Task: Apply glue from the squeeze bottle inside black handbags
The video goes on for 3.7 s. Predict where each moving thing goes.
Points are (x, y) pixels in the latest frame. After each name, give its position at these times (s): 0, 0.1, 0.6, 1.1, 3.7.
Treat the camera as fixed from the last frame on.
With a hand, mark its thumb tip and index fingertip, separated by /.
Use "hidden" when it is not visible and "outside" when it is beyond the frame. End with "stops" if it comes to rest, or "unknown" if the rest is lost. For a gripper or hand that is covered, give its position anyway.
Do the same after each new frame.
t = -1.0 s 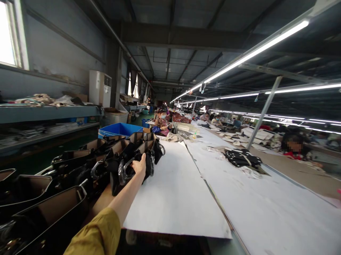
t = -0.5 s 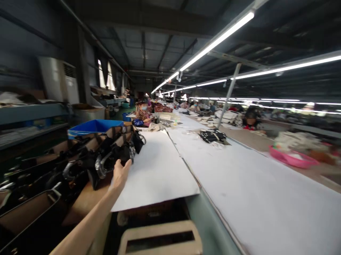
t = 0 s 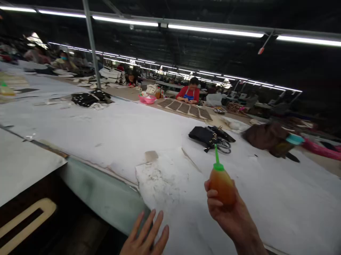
glue squeeze bottle with green nozzle: (222, 184) (244, 197) (259, 210) (236, 192) hidden
stained white paper sheet: (170, 191) (170, 191) (179, 187) (176, 174) (193, 152)
left hand: (159, 246)/(168, 230) (166, 236)/(178, 230) (165, 209)/(173, 206) (172, 197)/(174, 189) unknown
right hand: (225, 181)/(212, 176) (247, 194)/(233, 187) (263, 206)/(248, 198) (240, 191)/(227, 184) (217, 157)/(215, 157)

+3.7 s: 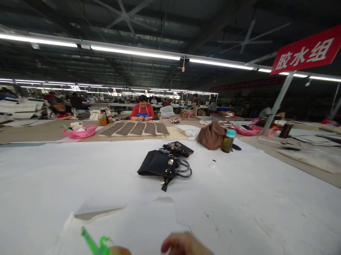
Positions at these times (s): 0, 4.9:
right hand: (169, 215)/(168, 213) (166, 166)/(168, 162)

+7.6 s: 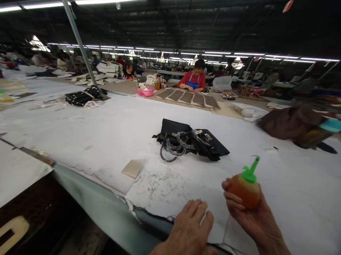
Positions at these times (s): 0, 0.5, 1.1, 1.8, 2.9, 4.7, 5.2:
glue squeeze bottle with green nozzle: (245, 190) (236, 179) (236, 179) (237, 178) (248, 178) (193, 139) (196, 140)
black handbag with gold clasp: (209, 144) (209, 144) (215, 141) (214, 142) (124, 144) hidden hidden
left hand: outside/(213, 216) (199, 239)/(196, 226) (208, 158)/(213, 151) (216, 153)/(217, 146) (111, 103)/(108, 120) unknown
right hand: (250, 185)/(232, 178) (235, 178)/(226, 173) (241, 174)/(229, 173) (244, 174)/(230, 172) (249, 174)/(240, 166) (206, 134)/(188, 135) (207, 134)/(189, 136)

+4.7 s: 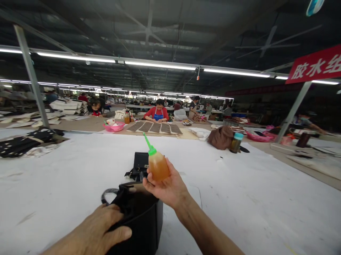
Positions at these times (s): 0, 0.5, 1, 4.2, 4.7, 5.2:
glue squeeze bottle with green nozzle: (158, 165) (159, 165) (156, 167) (167, 179) (153, 208) (146, 211)
black handbag with gold clasp: hidden hidden (120, 232) (128, 203) (96, 250) outside
right hand: (165, 159)/(153, 163) (166, 159)/(154, 163) (164, 160)/(152, 164) (177, 166)/(155, 173) (163, 187)/(139, 210) (153, 199)/(145, 199)

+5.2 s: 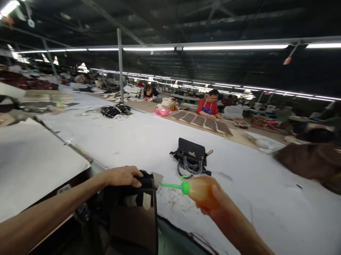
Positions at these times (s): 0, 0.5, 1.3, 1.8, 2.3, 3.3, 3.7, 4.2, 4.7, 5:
glue squeeze bottle with green nozzle: (201, 191) (191, 189) (178, 188) (180, 193) (179, 184) (182, 195) (183, 194) (182, 201) (184, 197) (184, 198)
black handbag with gold clasp: (131, 216) (116, 234) (102, 251) (102, 252) (102, 252) (106, 249) (107, 246) (109, 247) (110, 244) (110, 244)
left hand: (140, 187)/(142, 187) (133, 193)/(136, 195) (124, 200)/(127, 199) (125, 199)/(128, 199) (126, 199)/(129, 200) (128, 197)/(131, 197) (130, 196)/(133, 196) stops
right hand: (212, 184)/(199, 180) (193, 191)/(196, 173) (178, 190)/(183, 172) (180, 192)/(184, 176) (179, 182)/(183, 172) (181, 197)/(185, 179) (182, 196)/(186, 179) (181, 205)/(184, 185) (182, 198)/(186, 181) (183, 200)/(186, 182)

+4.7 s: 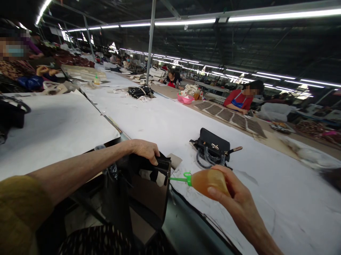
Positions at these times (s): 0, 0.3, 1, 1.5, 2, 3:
glue squeeze bottle with green nozzle: (209, 183) (210, 183) (209, 187) (206, 199) (205, 216) (210, 191)
black handbag with gold clasp: (139, 197) (139, 197) (141, 194) (142, 193) (141, 193) (148, 171)
left hand: (155, 166)/(156, 167) (156, 165)/(156, 166) (158, 164)/(158, 166) (158, 164)/(158, 165) (157, 164)/(158, 165) (161, 150)/(162, 151)
right hand: (209, 183)/(212, 169) (209, 185)/(213, 170) (209, 188)/(212, 173) (206, 204)/(209, 185) (203, 221)/(203, 197) (211, 193)/(215, 177)

